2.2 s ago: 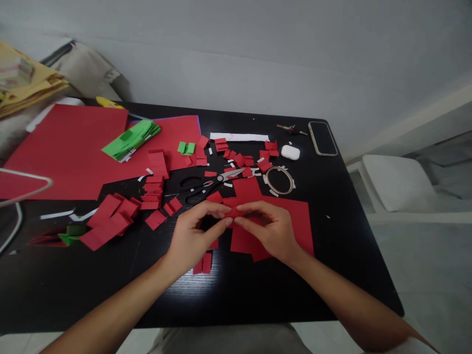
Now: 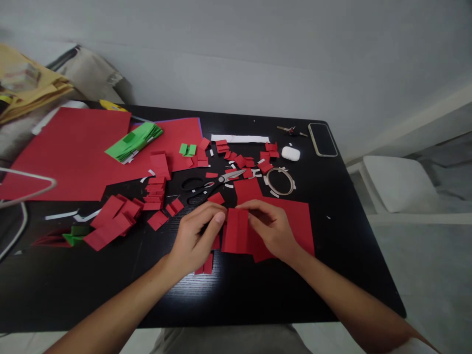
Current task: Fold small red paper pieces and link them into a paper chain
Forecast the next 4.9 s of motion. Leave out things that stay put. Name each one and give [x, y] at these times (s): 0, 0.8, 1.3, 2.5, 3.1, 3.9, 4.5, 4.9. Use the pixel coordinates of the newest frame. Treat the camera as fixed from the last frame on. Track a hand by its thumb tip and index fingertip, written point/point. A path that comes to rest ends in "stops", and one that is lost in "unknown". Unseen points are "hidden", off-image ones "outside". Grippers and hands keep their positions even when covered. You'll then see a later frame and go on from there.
folded red paper strip: [235, 229] [234, 202] [233, 208] [233, 237] [233, 218] [229, 204] [234, 211] [233, 227]
left hand: [223, 215]/[230, 224] [230, 220]/[231, 211] [228, 217]/[231, 216] [228, 225]/[230, 230] [218, 212]/[218, 218] [229, 218]/[226, 218] [225, 214]/[225, 217] [226, 216]/[228, 215]
right hand: [242, 214]/[236, 210] [236, 220]/[237, 209] [237, 218]/[236, 216] [238, 228]/[242, 232] [244, 212]/[246, 217] [238, 216]/[237, 217] [237, 220]/[237, 215] [234, 220]/[238, 213]

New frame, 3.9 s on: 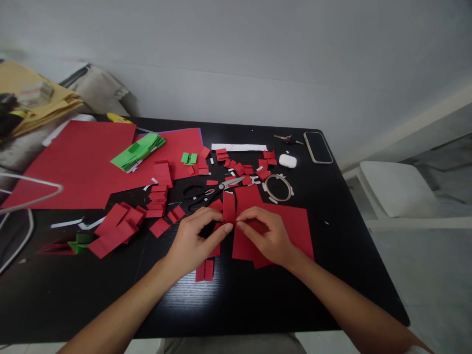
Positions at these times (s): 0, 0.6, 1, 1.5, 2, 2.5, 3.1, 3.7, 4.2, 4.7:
folded red paper strip: [229, 210] [234, 217] [234, 233] [234, 239] [232, 235] [233, 241] [231, 246] [233, 245] stops
left hand: [229, 224]/[226, 224] [226, 220]/[225, 223] [227, 222]/[228, 221] [221, 226]/[227, 227] [223, 229]/[229, 223] [229, 229]/[232, 229] [228, 223]/[225, 230] [231, 229]/[230, 233] stops

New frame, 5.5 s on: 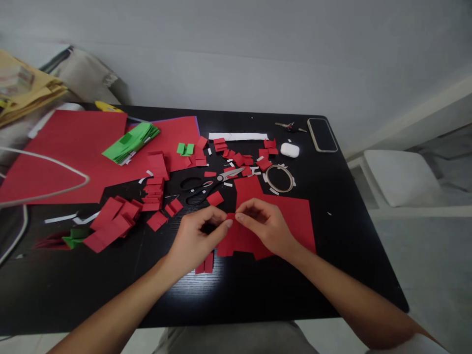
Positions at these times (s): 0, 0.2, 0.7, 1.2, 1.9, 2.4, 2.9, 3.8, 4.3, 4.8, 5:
folded red paper strip: [227, 233] [226, 231] [225, 223] [228, 228] [223, 223] [224, 208] [234, 206] [233, 207] [240, 210] stops
left hand: [230, 221]/[227, 226] [230, 221]/[228, 221] [231, 226]/[227, 219] [227, 221]/[227, 220] [219, 211]/[220, 218] [219, 213]/[226, 212] [225, 223]/[236, 221] [225, 220]/[222, 216] [230, 230]/[236, 211] [225, 224]/[232, 211] [229, 226]/[233, 212]
right hand: [234, 216]/[236, 216] [235, 214]/[237, 216] [233, 218]/[234, 217] [232, 220]/[234, 222] [236, 219]/[237, 222] [241, 206]/[242, 214] [236, 219]/[241, 207] [238, 218]/[245, 202] [240, 222]/[242, 196] [240, 210]/[238, 199] [242, 207]/[241, 202]

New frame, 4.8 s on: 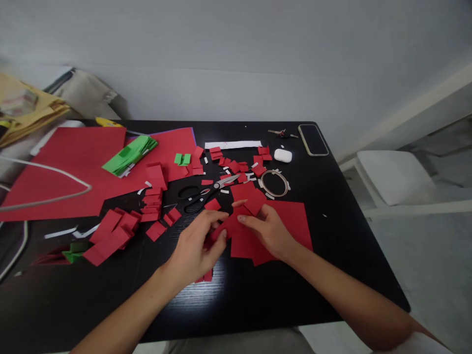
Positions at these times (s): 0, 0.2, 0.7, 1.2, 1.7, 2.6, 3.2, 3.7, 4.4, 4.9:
folded red paper strip: [237, 215] [238, 217] [238, 215] [239, 218] [237, 221] [236, 224] [236, 223] [237, 221] [231, 228] [228, 224]
right hand: [237, 216]/[234, 206] [238, 213]/[238, 208] [239, 210]/[237, 205] [235, 218]/[232, 213] [236, 216]/[233, 215] [232, 220]/[233, 217] [231, 225]/[231, 217] [233, 223]/[236, 212] [231, 228]/[246, 187] [232, 223]/[232, 217]

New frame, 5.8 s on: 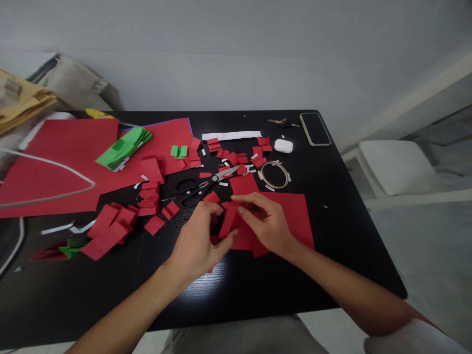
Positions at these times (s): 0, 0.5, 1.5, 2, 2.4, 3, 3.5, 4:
folded red paper strip: [229, 219] [228, 215] [236, 238] [243, 243] [242, 243] [243, 240] [242, 236] [236, 239]
left hand: [231, 229]/[223, 214] [223, 220]/[229, 214] [232, 248]/[238, 223] [225, 235]/[234, 222] [222, 233]/[227, 225] [222, 232]/[227, 226] [223, 229]/[227, 222] [220, 228]/[225, 217]
right hand: [239, 208]/[231, 200] [233, 213]/[226, 206] [235, 216]/[227, 213] [233, 222]/[230, 217] [231, 224]/[232, 218] [232, 226]/[233, 219] [231, 222]/[234, 217] [232, 222]/[235, 214]

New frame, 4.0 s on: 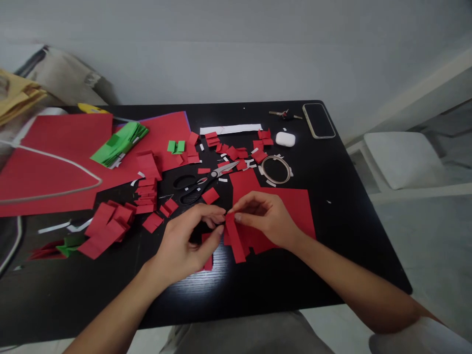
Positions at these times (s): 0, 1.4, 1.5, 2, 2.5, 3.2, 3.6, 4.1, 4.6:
folded red paper strip: [235, 237] [238, 249] [240, 248] [244, 243] [244, 241] [240, 240] [239, 239] [239, 240] [239, 243]
left hand: [219, 226]/[224, 214] [225, 232]/[223, 239] [225, 231]/[224, 238] [222, 231]/[225, 226] [227, 234]/[230, 222] [223, 236]/[229, 225] [224, 232]/[231, 225] stops
right hand: [232, 219]/[235, 211] [229, 232]/[224, 227] [229, 229]/[226, 226] [229, 224]/[231, 218] [230, 222]/[234, 217] [230, 225]/[230, 218] [230, 224]/[231, 219] [230, 221]/[233, 216] [231, 225]/[235, 216]

